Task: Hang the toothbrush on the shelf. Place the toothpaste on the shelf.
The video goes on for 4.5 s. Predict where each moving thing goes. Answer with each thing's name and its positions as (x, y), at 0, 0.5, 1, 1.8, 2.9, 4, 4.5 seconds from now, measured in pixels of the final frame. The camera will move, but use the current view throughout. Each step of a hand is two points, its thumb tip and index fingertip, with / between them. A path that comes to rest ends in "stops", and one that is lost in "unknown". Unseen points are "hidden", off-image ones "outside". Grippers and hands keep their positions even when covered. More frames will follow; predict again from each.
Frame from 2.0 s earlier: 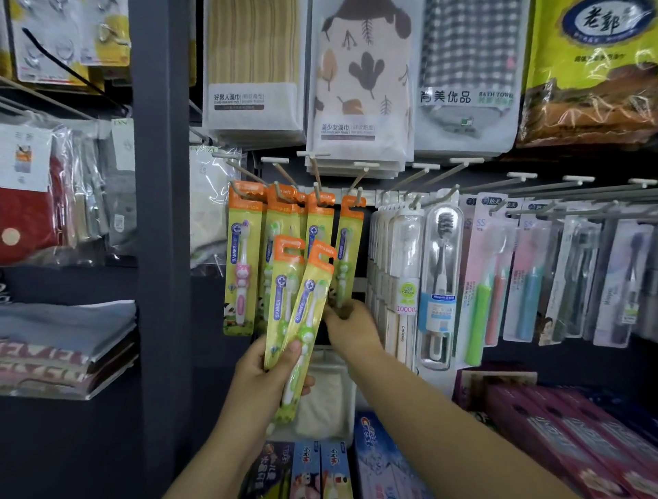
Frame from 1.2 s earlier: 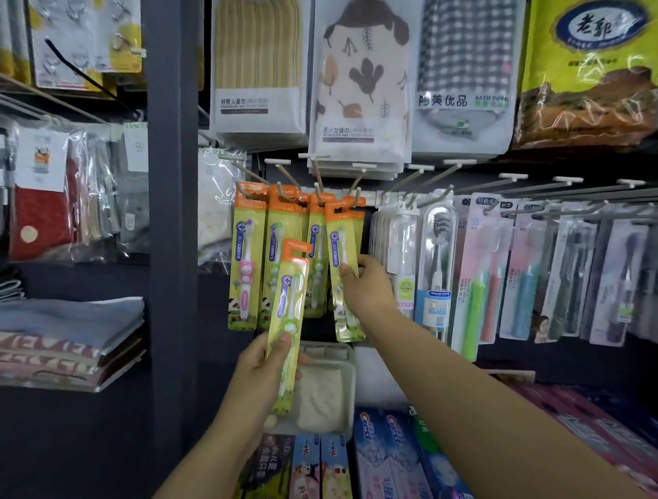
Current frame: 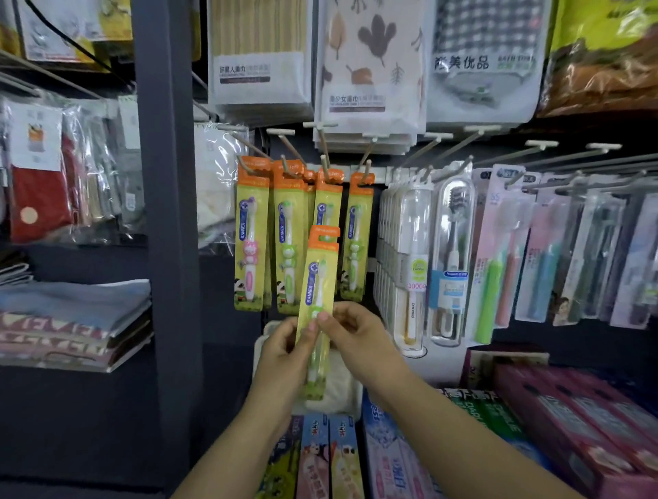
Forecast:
yellow-carded children's toothbrush: (317, 309) (351, 249) (353, 238) (352, 241) hidden hidden hidden
left hand: (317, 318)/(327, 320) (286, 335)/(293, 333) (271, 344)/(280, 340) (277, 360)/(285, 357) outside outside outside
right hand: (317, 313)/(313, 317) (357, 243)/(358, 237) (356, 247)/(360, 240) (339, 321)/(339, 325) unknown

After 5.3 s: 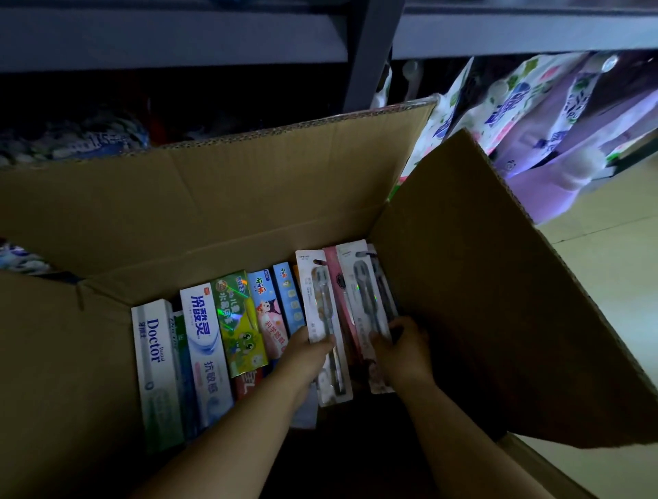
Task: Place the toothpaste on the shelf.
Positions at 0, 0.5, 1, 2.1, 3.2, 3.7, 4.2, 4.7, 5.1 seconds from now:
white-carded gray toothbrush: (365, 312) (350, 325) (352, 319) hidden hidden hidden hidden hidden hidden
left hand: (332, 330)/(329, 321) (340, 339)/(327, 323) (352, 341)/(331, 323) unknown
right hand: (374, 334)/(385, 328) (357, 341)/(371, 328) (351, 339)/(347, 327) unknown

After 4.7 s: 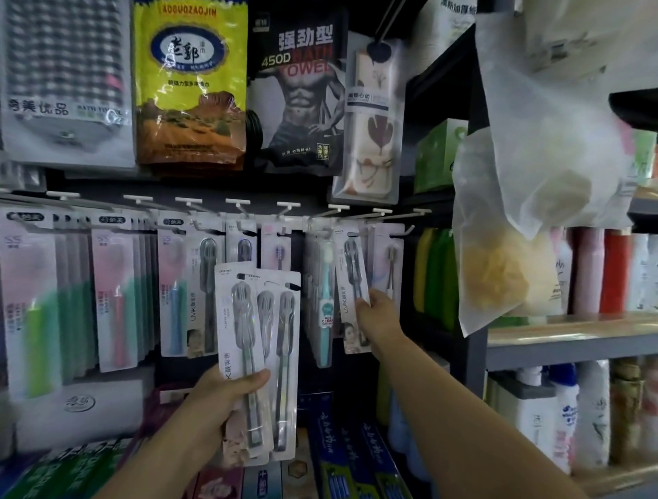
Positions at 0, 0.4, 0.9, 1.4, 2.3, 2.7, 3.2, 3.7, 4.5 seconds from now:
white-carded gray toothbrush: (286, 362) (274, 364) (295, 413) (375, 317) (344, 296) (348, 289) (342, 302) stops
white-carded gray toothbrush: (267, 348) (260, 352) (287, 361) (294, 364) (250, 367) (248, 367) (264, 360) (328, 351) (360, 295)
white-carded gray toothbrush: (244, 360) (238, 364) (265, 373) (265, 370) (219, 366) (218, 368) (234, 358) (296, 351) (248, 357)
left hand: (276, 374)/(266, 359) (267, 382)/(262, 364) (298, 393)/(296, 370) (295, 391)/(289, 369) (254, 385)/(242, 367) (240, 380)/(237, 365) (260, 379)/(264, 362) (314, 380)/(308, 354) (261, 381)/(264, 359)
right hand: (361, 300)/(352, 296) (355, 319)/(355, 323) (301, 386)/(299, 380) (385, 338)/(388, 313) (352, 297)/(362, 275) (356, 295)/(367, 275) (349, 337)/(352, 331) (327, 367)/(318, 369) (376, 293)/(369, 283)

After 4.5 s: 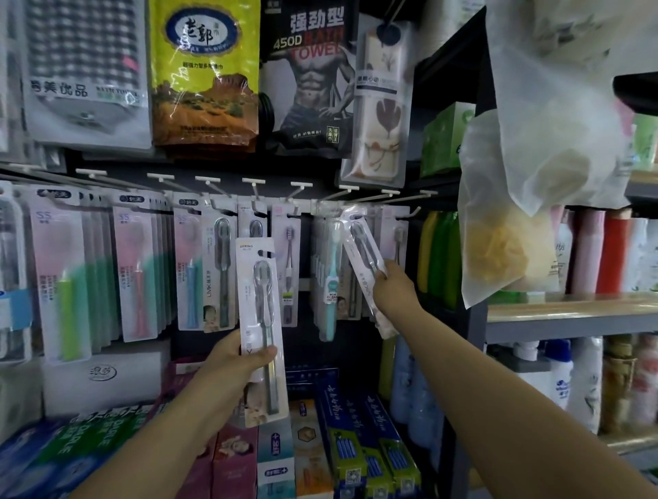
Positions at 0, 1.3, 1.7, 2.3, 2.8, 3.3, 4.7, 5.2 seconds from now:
white-carded gray toothbrush: (368, 273) (355, 269) hidden hidden hidden hidden hidden hidden
white-carded gray toothbrush: (262, 329) (309, 317) (374, 303) (358, 262) (361, 267) (360, 264) hidden hidden
left hand: (275, 350)/(278, 330) (320, 345)/(319, 325) (297, 339)/(302, 330) (245, 356)/(250, 355) (233, 358)/(240, 358) (249, 376)/(256, 375) outside outside
right hand: (383, 272)/(375, 262) (316, 350)/(318, 337) (385, 332)/(380, 320) (365, 288)/(363, 286) (363, 295)/(366, 288) (363, 350)/(363, 359) outside outside

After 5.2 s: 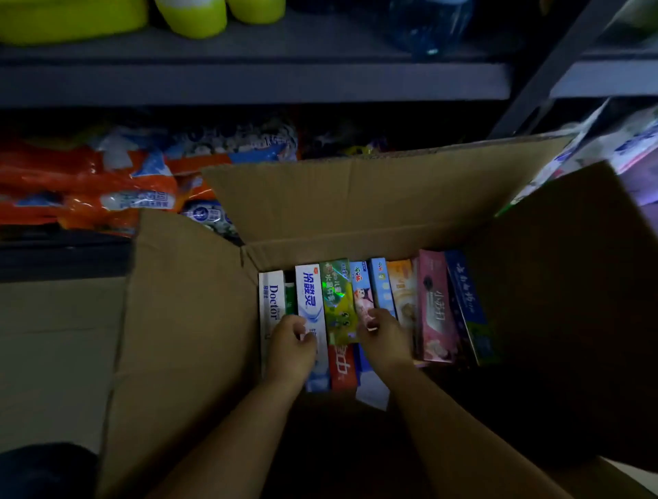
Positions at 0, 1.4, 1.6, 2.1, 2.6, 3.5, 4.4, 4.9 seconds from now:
green and yellow toothpaste box: (339, 301) (350, 322) (329, 329) (319, 325) (315, 324) (311, 311) hidden hidden
pink and blue toothpaste box: (362, 293) (362, 293) (362, 293) (362, 293) (354, 304) (335, 305) hidden hidden
yellow and blue toothpaste box: (382, 289) (382, 289) (382, 289) (379, 292) (372, 305) (384, 299) hidden hidden
left hand: (307, 333)/(311, 331) (353, 328)/(347, 320) (329, 333)/(329, 329) (320, 327)/(318, 321) (318, 326)/(313, 319) (342, 315)/(331, 296) unknown
right hand: (361, 322)/(365, 316) (359, 348)/(357, 329) (364, 343)/(365, 330) (348, 328)/(397, 292) (358, 328)/(376, 308) (375, 323)/(372, 309) unknown

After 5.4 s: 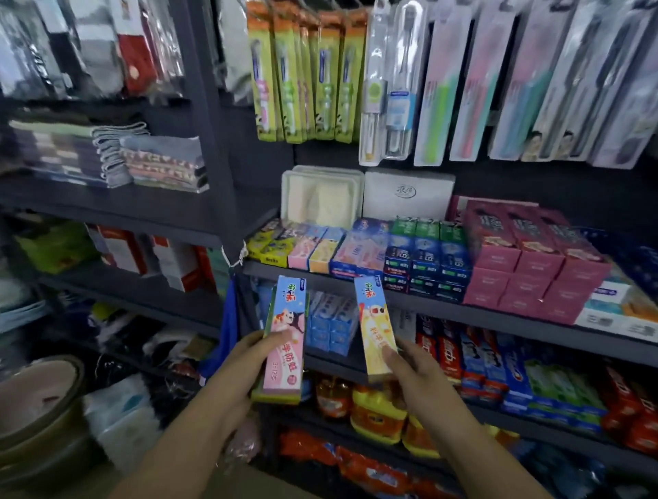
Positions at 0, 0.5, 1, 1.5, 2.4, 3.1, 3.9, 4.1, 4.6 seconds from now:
green and yellow toothpaste box: (266, 345) (250, 298) (256, 276) (267, 262) (288, 262) (271, 268) (283, 249) (287, 247) (287, 245)
pink and blue toothpaste box: (287, 334) (255, 272) (265, 245) (259, 240) (287, 231) (297, 233) stops
yellow and blue toothpaste box: (375, 326) (324, 254) (323, 237) (314, 234) (304, 230) stops
left hand: (292, 335)/(291, 334) (266, 273)/(270, 279) (272, 245)/(277, 250) (263, 241)/(277, 247) (272, 249)/(277, 242) (256, 252)/(259, 245) (247, 247)/(256, 253) (239, 266)/(245, 270) (283, 336)/(278, 341)
right hand: (380, 343)/(375, 334) (331, 274)/(333, 271) (330, 246)/(333, 250) (329, 247)/(328, 251) (285, 251)/(291, 260) (297, 244)/(296, 257) (262, 247)/(257, 262) (274, 249)/(265, 257) (330, 351)/(333, 355)

